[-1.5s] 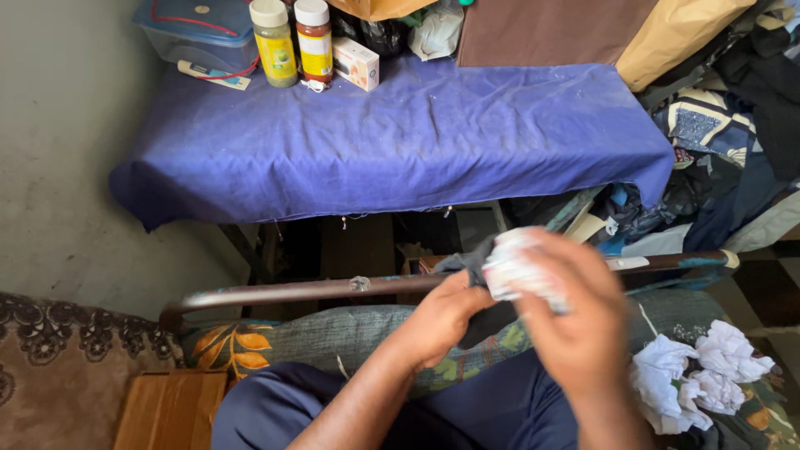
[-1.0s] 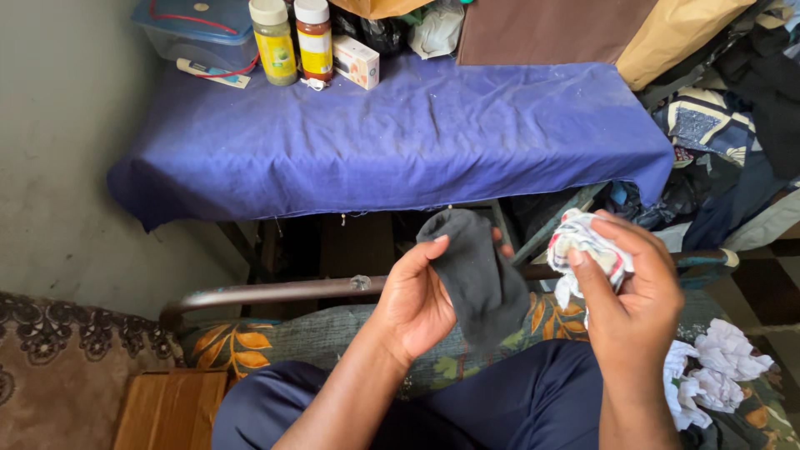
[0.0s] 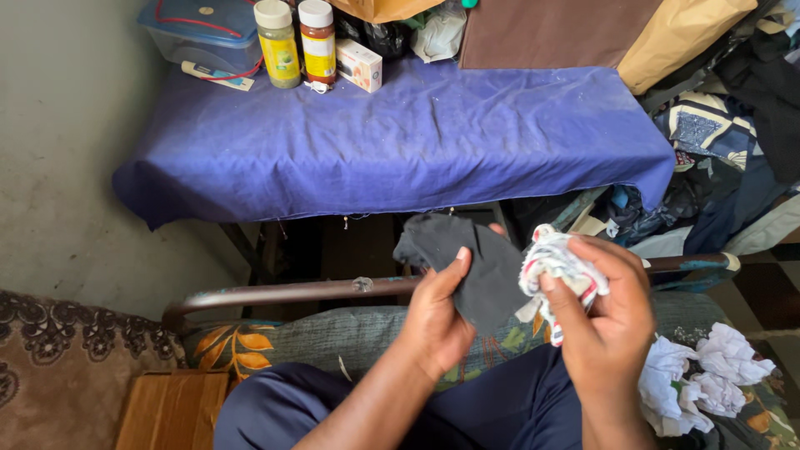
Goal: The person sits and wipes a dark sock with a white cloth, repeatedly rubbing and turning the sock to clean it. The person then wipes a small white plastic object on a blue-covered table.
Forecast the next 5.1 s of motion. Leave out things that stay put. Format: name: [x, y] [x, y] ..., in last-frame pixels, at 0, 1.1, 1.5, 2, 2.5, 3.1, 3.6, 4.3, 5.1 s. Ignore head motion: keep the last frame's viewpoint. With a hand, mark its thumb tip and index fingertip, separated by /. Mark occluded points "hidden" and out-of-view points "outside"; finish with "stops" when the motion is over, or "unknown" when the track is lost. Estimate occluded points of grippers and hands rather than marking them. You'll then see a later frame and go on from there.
dark sock: [469, 262] [446, 253] [479, 267] [486, 274] [451, 248] [468, 264] [426, 239] [574, 302] [742, 423]
white cloth with red and dark stripes: [556, 273] [561, 272] [523, 257] [558, 260] [565, 281] [528, 289] [473, 292] [763, 363] outside
left hand: [461, 245]/[487, 228] [405, 222]/[447, 201] [452, 244]/[504, 241] [455, 248]/[505, 248] [406, 222]/[456, 201] [436, 241]/[478, 219] [402, 231]/[442, 202] [585, 299]/[602, 293] [754, 444]/[756, 408]
right hand: [552, 277]/[580, 244] [562, 286]/[559, 256] [524, 264]/[521, 234] [552, 266]/[546, 236] [567, 289]/[555, 275] [545, 276]/[548, 239] [487, 336]/[475, 273] [774, 388]/[795, 360] outside

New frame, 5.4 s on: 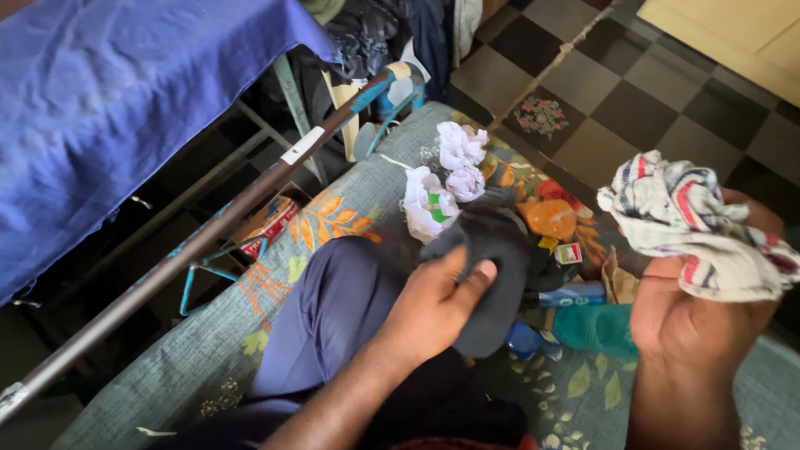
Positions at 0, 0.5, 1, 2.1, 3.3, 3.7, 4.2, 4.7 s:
dark sock: [490, 275] [535, 291] hidden hidden hidden hidden hidden hidden
white cloth with red and dark stripes: [690, 228] [673, 265] [527, 227] outside outside outside outside outside
left hand: [484, 273]/[486, 262] [521, 308]/[511, 287] [465, 212]/[461, 186] outside outside outside outside outside
right hand: [697, 258]/[722, 223] [698, 289]/[698, 257] [543, 247]/[549, 210] outside outside outside outside outside

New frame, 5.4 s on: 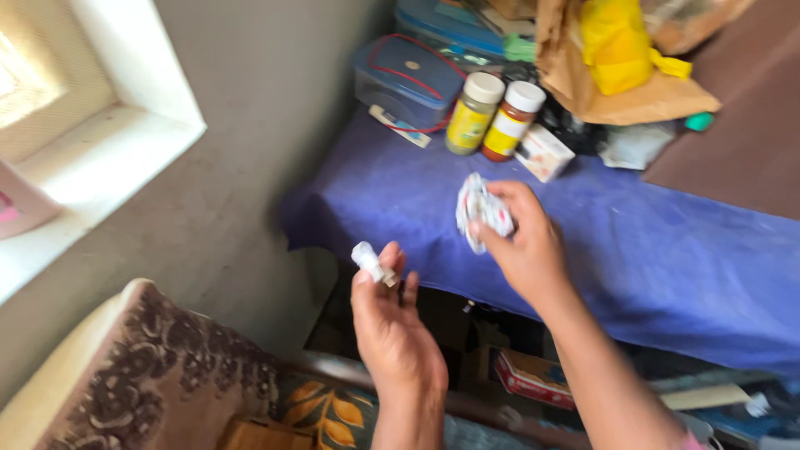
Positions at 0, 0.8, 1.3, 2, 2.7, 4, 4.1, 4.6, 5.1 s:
white cloth with red and dark stripes: [481, 212] [393, 137] [396, 153] [409, 204] [434, 165] [640, 257] [601, 228] [502, 232] [581, 229]
small coiled white cable: [372, 264] [351, 245] [360, 248] [367, 245] [393, 244] [410, 167] [446, 156] [463, 161] [471, 162]
left hand: [369, 275]/[389, 258] [358, 280]/[380, 262] [362, 279]/[383, 258] [364, 276]/[381, 255] [397, 266]/[398, 258] [411, 176]/[397, 179] [437, 168]/[424, 172] [452, 167]/[454, 175] [459, 170]/[461, 177]
right hand: [475, 227]/[486, 193] [384, 151]/[386, 128] [387, 161]/[383, 137] [419, 217]/[408, 196] [443, 174]/[435, 154] [637, 272]/[639, 250] [601, 249]/[605, 225] [523, 251]/[503, 239] [601, 253]/[588, 230]

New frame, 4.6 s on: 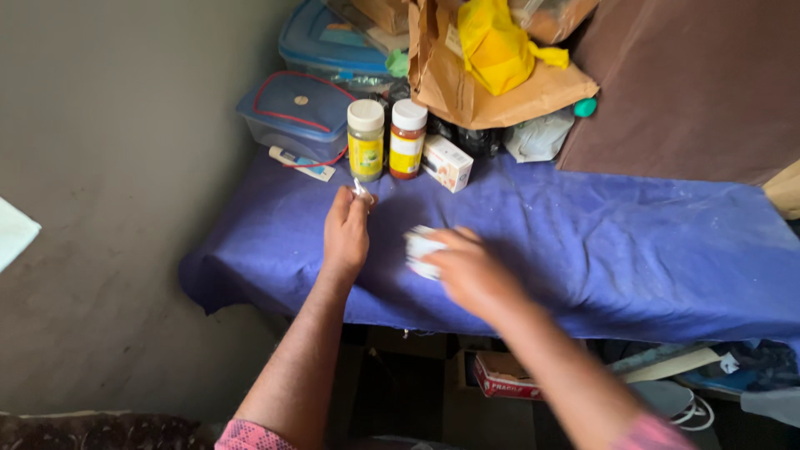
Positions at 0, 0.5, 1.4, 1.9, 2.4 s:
white cloth with red and dark stripes: [425, 251] [501, 233] [422, 232] [617, 214] [589, 249]
small coiled white cable: [361, 191] [368, 191] [387, 203] [397, 203] [469, 209]
left hand: [361, 195]/[367, 202] [368, 197]/[375, 202] [386, 209]/[390, 213] [403, 208]/[393, 213] [475, 216]/[465, 223]
right hand: [449, 267]/[427, 258] [526, 253]/[509, 233] [452, 243]/[430, 237] [625, 229]/[609, 211] [610, 274]/[587, 252]

